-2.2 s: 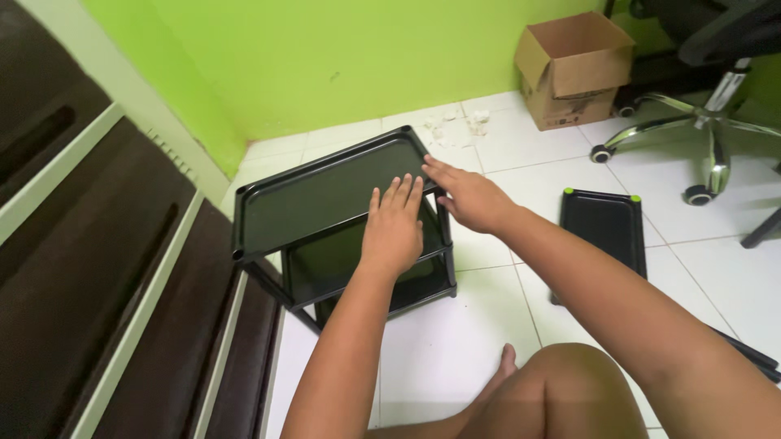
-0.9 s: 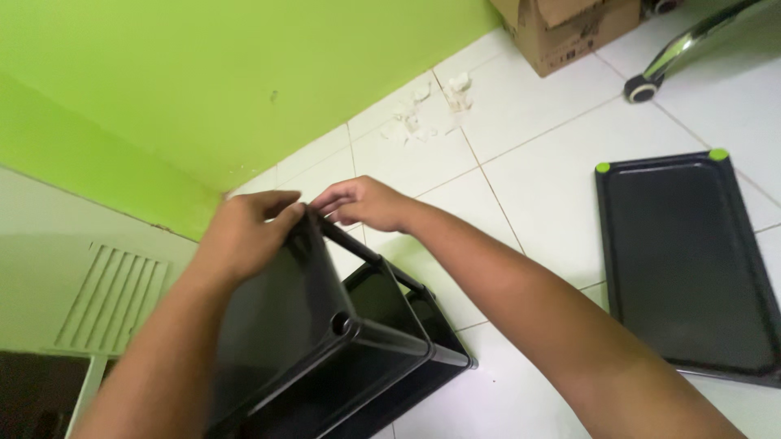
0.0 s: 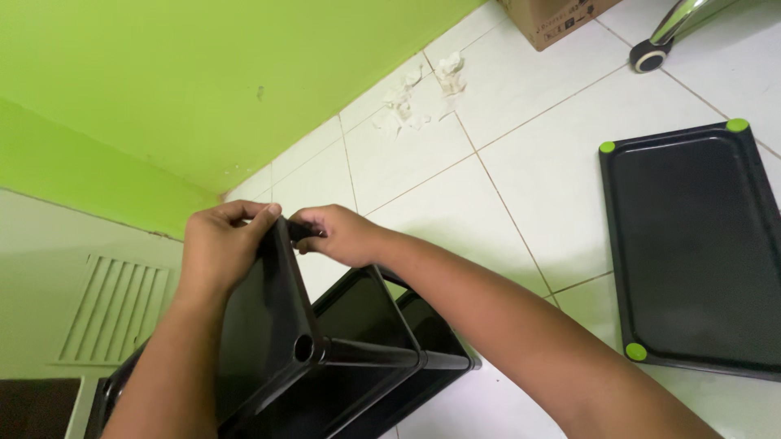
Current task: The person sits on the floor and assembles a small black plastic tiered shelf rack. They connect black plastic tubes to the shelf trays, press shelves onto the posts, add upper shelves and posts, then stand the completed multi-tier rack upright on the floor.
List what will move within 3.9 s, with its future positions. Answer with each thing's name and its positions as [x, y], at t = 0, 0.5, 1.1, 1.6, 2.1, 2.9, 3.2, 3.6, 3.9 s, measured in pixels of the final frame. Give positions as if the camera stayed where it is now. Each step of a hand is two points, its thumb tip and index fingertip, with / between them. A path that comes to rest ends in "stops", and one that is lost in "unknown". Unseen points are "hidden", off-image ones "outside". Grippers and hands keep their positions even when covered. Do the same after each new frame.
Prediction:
black plastic tiered shelf rack: [305, 348] [309, 347] [313, 343] [313, 345] [308, 342] [244, 387] [243, 392] stops
left hand: [275, 209]/[269, 215] [286, 196]/[295, 184] [285, 191]/[291, 171] [300, 182]/[307, 168] [301, 172]/[310, 177] [344, 263]/[304, 191] [365, 268]/[337, 214] [364, 265]/[338, 217] [367, 272]/[342, 226]
right hand: [299, 248]/[288, 238] [301, 251]/[299, 241] [301, 253]/[299, 241] [308, 252]/[300, 235] [316, 250]/[305, 233] [352, 270]/[355, 283] [369, 295]/[371, 329] [379, 288]/[379, 322] [380, 277]/[385, 320]

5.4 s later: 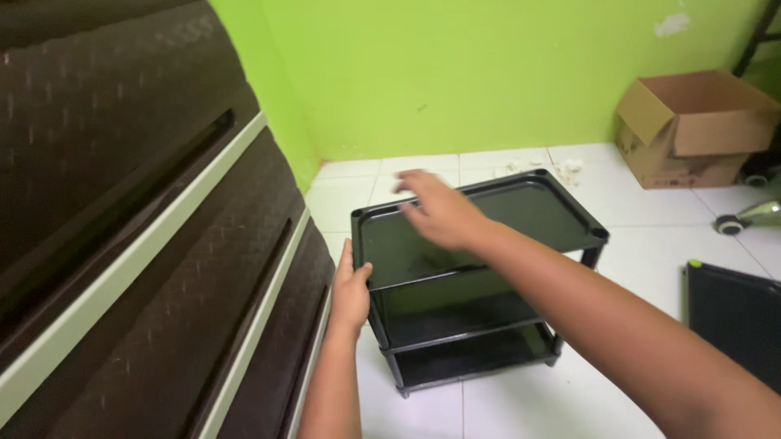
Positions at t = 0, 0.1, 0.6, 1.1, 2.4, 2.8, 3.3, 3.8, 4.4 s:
black plastic tiered shelf rack: [470, 280] [469, 280] [484, 273] [471, 274] [475, 275] [476, 287] [471, 286] [467, 277] [469, 274]
left hand: [366, 265]/[350, 238] [362, 264]/[350, 242] [376, 239]/[371, 224] [375, 238]/[368, 227] [374, 241]/[373, 233] [368, 253]/[368, 241] [366, 254]/[369, 242] [353, 271]/[357, 252] [394, 291]/[392, 282]
right hand: [406, 208]/[401, 191] [372, 201]/[366, 188] [373, 211]/[373, 215] [372, 204]/[371, 209] [333, 211]/[344, 197] [330, 225]/[339, 206] [323, 230]/[335, 196] [344, 261]/[350, 224] [346, 287]/[353, 240]

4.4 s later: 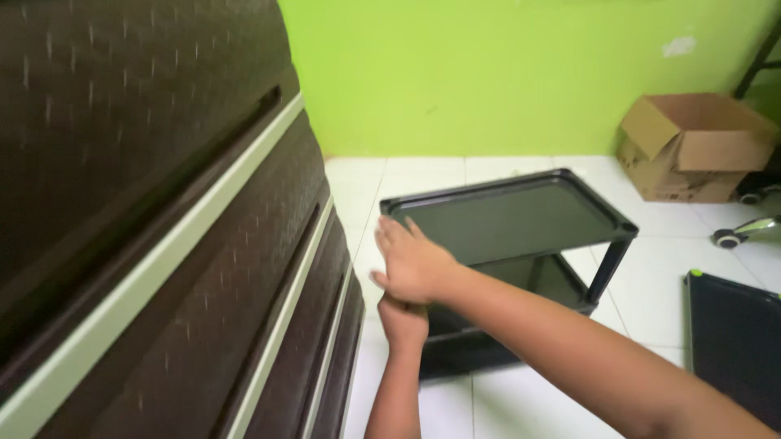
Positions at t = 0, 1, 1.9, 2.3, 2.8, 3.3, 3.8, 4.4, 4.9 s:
black plastic tiered shelf rack: [494, 268] [477, 270] [467, 282] [464, 282] [452, 281] [450, 279] [452, 281] [455, 276] [451, 265]
left hand: [416, 283]/[413, 274] [408, 277]/[404, 279] [412, 229]/[375, 202] [417, 223]/[376, 201] [411, 220]/[371, 198] [404, 228]/[376, 210] [403, 220]/[369, 203] [422, 231]/[388, 201] [591, 243]/[573, 188]
right hand: [372, 275]/[379, 229] [395, 256]/[398, 214] [542, 192]/[565, 173] [531, 202]/[550, 169] [543, 204]/[560, 183] [544, 205]/[559, 184] [540, 205]/[559, 183] [568, 197]/[573, 185] outside

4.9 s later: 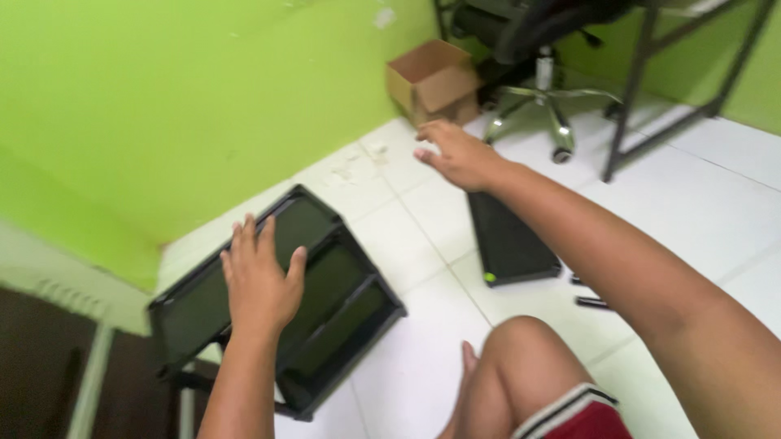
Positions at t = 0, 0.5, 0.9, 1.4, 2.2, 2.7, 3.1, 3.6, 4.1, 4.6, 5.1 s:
black plastic tube: [601, 260] [601, 260] [601, 260] [601, 260] [618, 234] [524, 186] [409, 209] [256, 264] [136, 275] [118, 271] [122, 269]
left hand: [300, 251]/[266, 218] [495, 258]/[478, 225] [560, 265]/[545, 239] [582, 268]/[565, 249] [591, 250]/[581, 218] [488, 191]/[480, 172] [380, 217]/[366, 200] [230, 248]/[210, 228] [143, 308]/[135, 296] [134, 291]/[123, 287] [144, 293]/[135, 287]
right hand: [417, 154]/[421, 136] [583, 212]/[588, 208] [640, 252]/[647, 257] [661, 283]/[660, 286] [665, 249]/[659, 248] [581, 187]/[576, 184] [451, 217]/[442, 205] [286, 297]/[287, 277] [147, 308]/[141, 295] [138, 293]/[132, 282] [150, 291]/[145, 281]

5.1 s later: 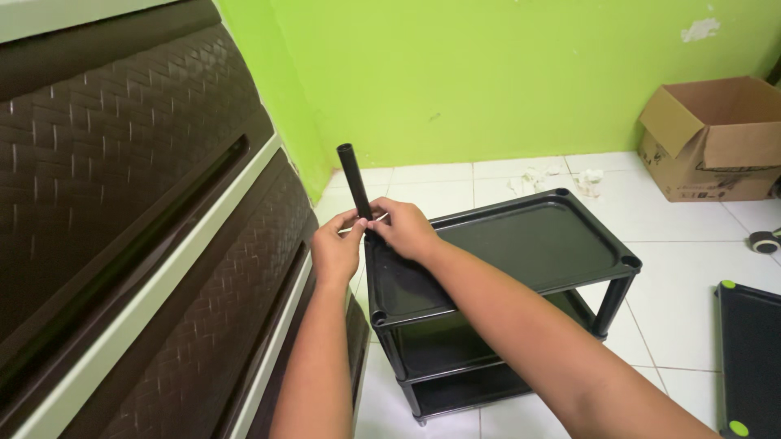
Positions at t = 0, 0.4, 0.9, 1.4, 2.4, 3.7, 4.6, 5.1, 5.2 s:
black plastic tube: [356, 189] [357, 194] [361, 206] [363, 208] [362, 211] [357, 197] [363, 202] stops
left hand: [364, 221]/[357, 211] [365, 228]/[358, 216] [377, 232]/[366, 223] [381, 224]/[375, 223] [380, 225]/[389, 226] [387, 221]/[373, 221] [367, 171]/[336, 142] [751, 236]/[714, 171] outside
right hand: [369, 223]/[368, 211] [370, 229]/[372, 215] [323, 164]/[335, 175] [326, 167]/[339, 178] [323, 173]/[334, 183] [340, 157]/[339, 156] [481, 151]/[495, 106] outside outside

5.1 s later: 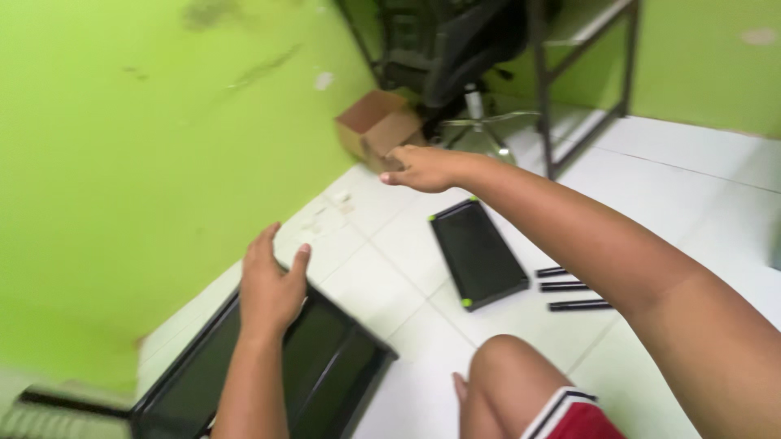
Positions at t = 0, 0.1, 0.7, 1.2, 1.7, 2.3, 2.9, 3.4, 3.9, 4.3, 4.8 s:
black plastic tube: [556, 271] [556, 271] [556, 271] [556, 271] [575, 269] [543, 223] [448, 201] [297, 266] [120, 394] outside outside
left hand: [306, 248]/[274, 225] [352, 236]/[322, 212] [514, 254]/[493, 239] [550, 283]/[528, 273] [550, 282]/[543, 279] [510, 246]/[497, 233] [408, 234]/[401, 223] [282, 321]/[269, 311] outside outside outside
right hand: [383, 179]/[392, 154] [424, 170]/[431, 152] [576, 228]/[585, 224] [627, 269]/[624, 269] [620, 271]/[620, 271] [594, 224]/[591, 223] [498, 178]/[491, 166] [327, 211]/[315, 199] [91, 367]/[75, 351] outside/[26, 432] outside/[31, 438]

